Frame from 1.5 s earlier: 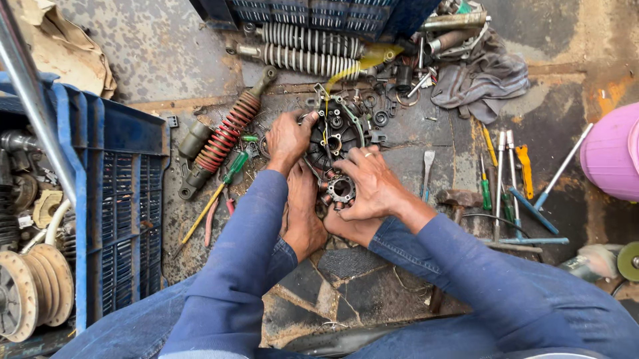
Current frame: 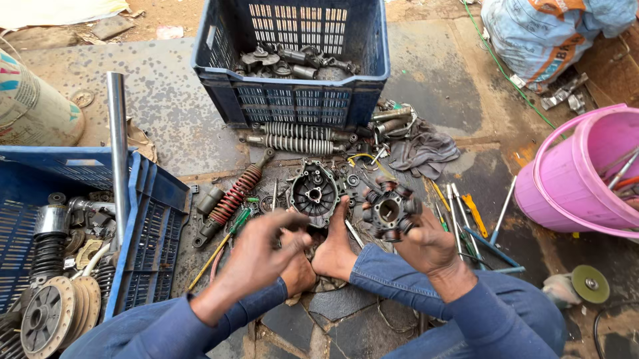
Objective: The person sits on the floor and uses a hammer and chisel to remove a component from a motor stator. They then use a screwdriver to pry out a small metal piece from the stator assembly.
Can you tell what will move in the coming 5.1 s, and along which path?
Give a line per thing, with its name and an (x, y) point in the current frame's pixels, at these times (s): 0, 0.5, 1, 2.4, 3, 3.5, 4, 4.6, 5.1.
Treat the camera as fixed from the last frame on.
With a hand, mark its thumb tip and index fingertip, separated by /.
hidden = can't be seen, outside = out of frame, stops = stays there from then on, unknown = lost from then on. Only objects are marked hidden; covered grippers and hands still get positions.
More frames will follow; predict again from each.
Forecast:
motor stator with copper coils and wires: (390, 209) (306, 243) (296, 249) (296, 249) (295, 249) (299, 249) (286, 243) (223, 213) (141, 195)
left hand: (309, 240)/(309, 223) (331, 280)/(299, 208) (307, 269)/(283, 215) (275, 235)/(305, 240) (271, 223)/(299, 218) (278, 223)/(310, 247) (259, 219)/(288, 224) (189, 197)/(231, 192) (75, 181)/(139, 186)
right hand: (413, 235)/(381, 191) (310, 271)/(322, 219) (326, 238)/(320, 220) (342, 223)/(344, 226) (321, 243)/(313, 236) (321, 241)/(316, 235) (290, 263)/(302, 235) (361, 218)/(356, 209) (241, 254)/(231, 246)

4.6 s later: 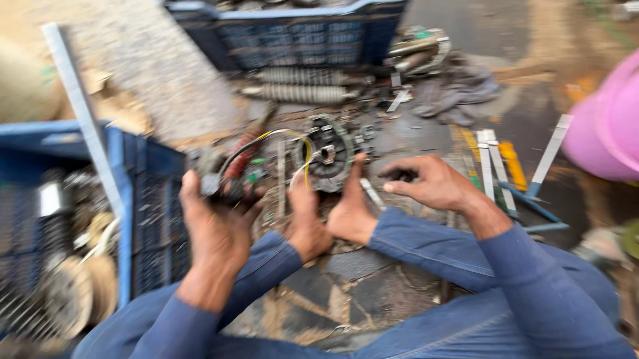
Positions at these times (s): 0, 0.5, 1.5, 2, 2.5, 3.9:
motor stator with copper coils and wires: (230, 190) (133, 177) (126, 178) (169, 201) (188, 201) (213, 204)
red-handled pliers: (235, 224) (235, 224) (220, 223) (363, 198) (298, 312) (275, 261)
left hand: (188, 176)/(236, 164) (52, 169)/(129, 167) (57, 171)/(131, 169) (121, 178)/(158, 158) (167, 184)/(200, 169) (230, 200)/(221, 173)
right hand: (388, 188)/(382, 175) (259, 220)/(249, 212) (225, 207)/(230, 217) (365, 190)/(356, 178) (319, 343)/(290, 320) (272, 292)/(280, 258)

